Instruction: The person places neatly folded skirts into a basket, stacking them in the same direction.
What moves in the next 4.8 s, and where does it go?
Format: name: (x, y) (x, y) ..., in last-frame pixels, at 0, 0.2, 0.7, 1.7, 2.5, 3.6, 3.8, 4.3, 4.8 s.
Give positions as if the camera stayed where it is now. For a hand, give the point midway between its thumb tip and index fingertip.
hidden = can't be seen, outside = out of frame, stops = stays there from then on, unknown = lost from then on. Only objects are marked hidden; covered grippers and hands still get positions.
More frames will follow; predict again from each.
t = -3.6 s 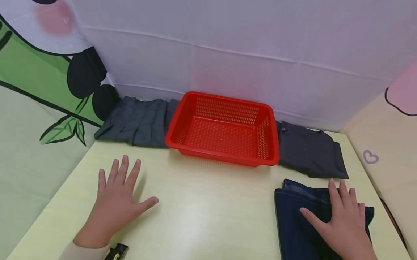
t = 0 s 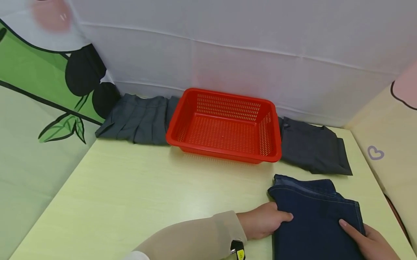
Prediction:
folded blue denim skirt: (315, 222) (311, 220) (291, 218) (256, 214) (227, 206) (214, 205) (215, 206) (217, 207) (222, 182)
left hand: (279, 214) (278, 213) (261, 207) (229, 201) (198, 190) (186, 190) (186, 190) (185, 189) (187, 167)
right hand: (335, 222) (332, 220) (311, 212) (273, 201) (244, 191) (233, 188) (234, 189) (239, 189) (245, 169)

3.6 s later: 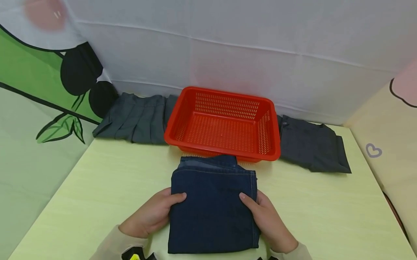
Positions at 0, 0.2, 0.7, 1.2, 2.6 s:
folded blue denim skirt: (213, 205) (214, 206) (216, 207) (220, 182) (225, 116)
left hand: (185, 190) (185, 190) (183, 189) (185, 166) (195, 103)
right hand: (232, 188) (233, 188) (238, 189) (245, 168) (243, 108)

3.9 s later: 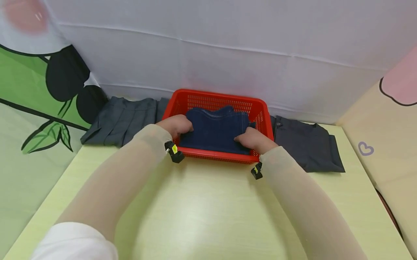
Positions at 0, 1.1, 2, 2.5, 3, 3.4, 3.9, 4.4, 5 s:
left hand: (187, 129) (188, 131) (150, 117) (131, 119) (100, 109) (92, 115) (98, 123) (103, 123) (106, 122)
right hand: (234, 134) (233, 138) (256, 128) (255, 132) stops

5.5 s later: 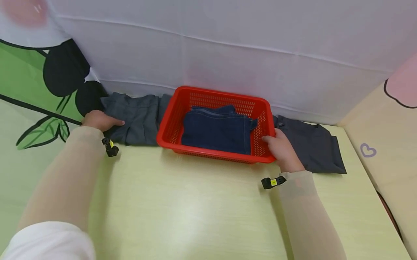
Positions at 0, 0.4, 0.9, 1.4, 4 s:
grey pleated skirt: (136, 120) (136, 120) (136, 119) (135, 119) (121, 164)
left hand: (106, 118) (108, 118) (106, 118) (110, 116) (92, 163)

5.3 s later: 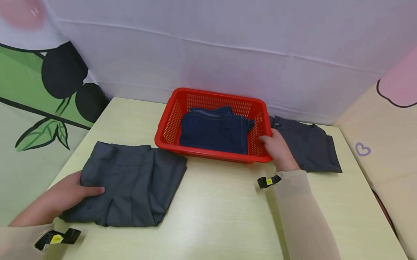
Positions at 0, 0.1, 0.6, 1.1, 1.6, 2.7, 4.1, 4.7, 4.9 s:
grey pleated skirt: (128, 185) (132, 187) (149, 192) (169, 195) (190, 198) (200, 200) (200, 201) stops
left hand: (95, 180) (99, 181) (116, 183) (134, 185) (156, 188) (165, 191) (173, 194) stops
right hand: (256, 132) (256, 132) (256, 132) (256, 132) (256, 132) (257, 163) (216, 191) stops

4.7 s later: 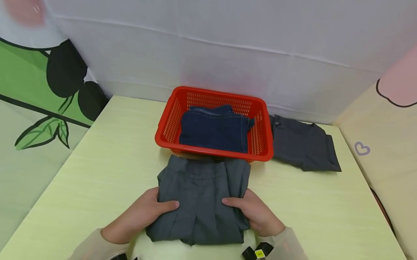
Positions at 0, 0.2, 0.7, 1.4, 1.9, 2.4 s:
grey pleated skirt: (200, 201) (200, 202) (204, 203) (213, 158) (214, 126) (218, 116)
left hand: (174, 193) (174, 194) (173, 196) (178, 155) (185, 123) (193, 109)
right hand: (216, 189) (216, 190) (223, 190) (238, 148) (237, 121) (237, 111)

